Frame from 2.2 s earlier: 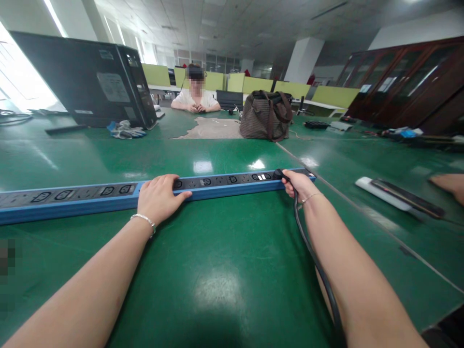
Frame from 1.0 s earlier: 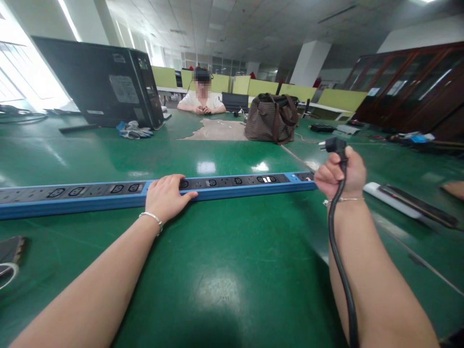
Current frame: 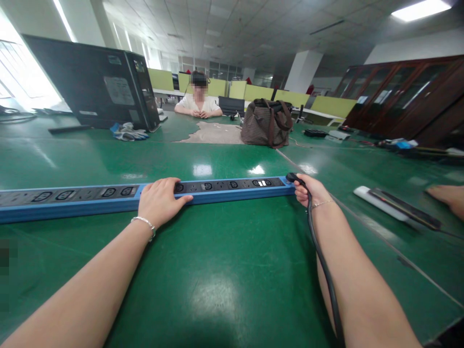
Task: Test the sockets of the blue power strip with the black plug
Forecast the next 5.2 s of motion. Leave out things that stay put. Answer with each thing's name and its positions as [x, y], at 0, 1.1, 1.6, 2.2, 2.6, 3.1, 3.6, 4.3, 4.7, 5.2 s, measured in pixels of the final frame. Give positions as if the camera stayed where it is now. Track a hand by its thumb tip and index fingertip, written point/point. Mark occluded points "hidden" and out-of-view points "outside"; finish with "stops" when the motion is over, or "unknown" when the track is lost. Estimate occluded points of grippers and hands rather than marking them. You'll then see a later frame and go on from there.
black plug with cable: [291, 178] [289, 180] [290, 180] [306, 164] [284, 177] [282, 178] [281, 178] stops
right hand: [296, 177]/[298, 183] [295, 178]/[296, 185] [295, 178]/[295, 185] [314, 164]/[311, 174] [290, 176]/[291, 182] [286, 176]/[288, 182] [285, 176]/[287, 183] stops

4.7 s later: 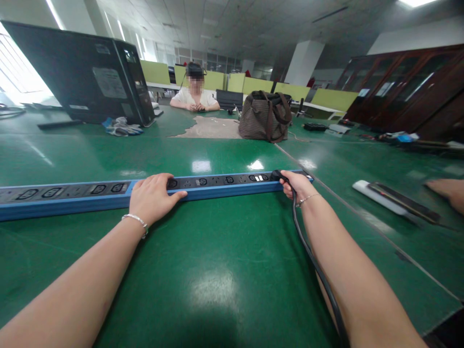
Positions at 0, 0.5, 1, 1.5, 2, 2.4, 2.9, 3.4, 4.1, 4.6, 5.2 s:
black plug with cable: [277, 175] [276, 176] [299, 154] [248, 171] [242, 176] [241, 178] [241, 177] [240, 177] [207, 176] [185, 178] [182, 178]
right hand: [281, 172]/[282, 180] [279, 170]/[281, 180] [304, 153]/[299, 168] [254, 169]/[253, 178] [247, 173]/[245, 181] [245, 175]/[243, 185] [245, 174]/[245, 185] [244, 175]/[244, 184] [214, 173]/[213, 186] [190, 175]/[185, 186] [187, 175]/[178, 188]

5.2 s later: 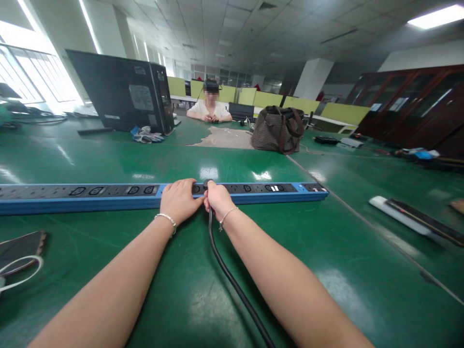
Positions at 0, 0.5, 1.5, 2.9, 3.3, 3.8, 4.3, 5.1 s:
black plug with cable: [207, 185] [208, 187] [209, 187] [210, 187] [212, 176] [161, 174] [164, 184] [166, 188]
left hand: [203, 195]/[195, 182] [204, 194]/[195, 183] [214, 189]/[213, 207] [214, 186]/[216, 198] [216, 178]/[218, 194] [157, 171]/[154, 180] [161, 182]/[157, 188] [165, 186]/[161, 194]
right hand: [210, 182]/[203, 193] [211, 184]/[205, 195] [240, 198]/[236, 196] [240, 199]/[234, 192] stops

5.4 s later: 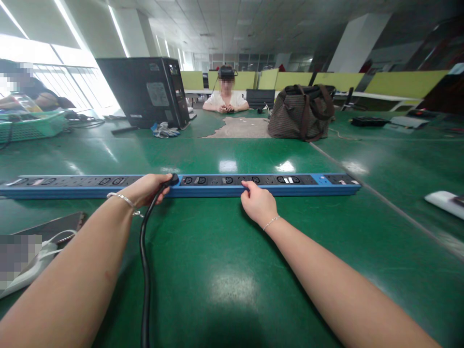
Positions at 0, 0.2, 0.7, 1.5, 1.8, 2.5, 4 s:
black plug with cable: [173, 180] [172, 179] [173, 180] [172, 180] [157, 179] [122, 175] hidden

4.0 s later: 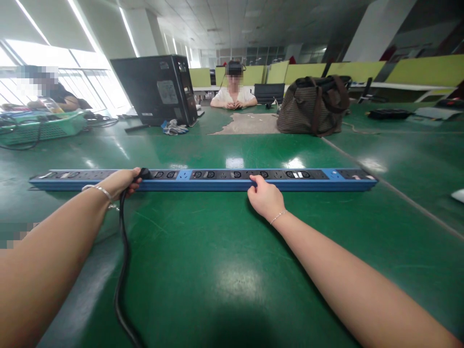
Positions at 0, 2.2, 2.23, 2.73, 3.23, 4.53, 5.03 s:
black plug with cable: hidden [144, 172] [144, 172] [144, 172] [149, 148] [183, 171] [184, 172]

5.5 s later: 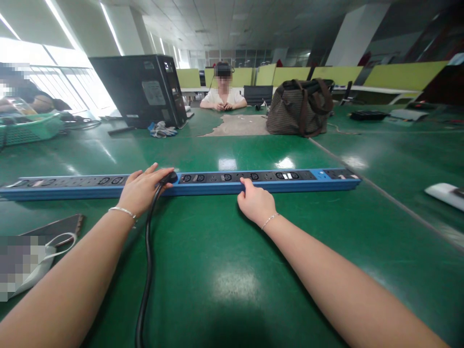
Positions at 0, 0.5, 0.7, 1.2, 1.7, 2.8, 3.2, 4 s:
black plug with cable: [171, 178] [172, 177] [172, 178] [160, 170] [205, 166] [212, 173] [210, 173] [213, 175]
left hand: [171, 184]/[173, 170] [171, 184]/[174, 170] [173, 184]/[174, 170] [163, 175]/[161, 165] [204, 171]/[207, 161] [211, 176]/[216, 165] [211, 176]/[213, 165] [211, 180]/[217, 169]

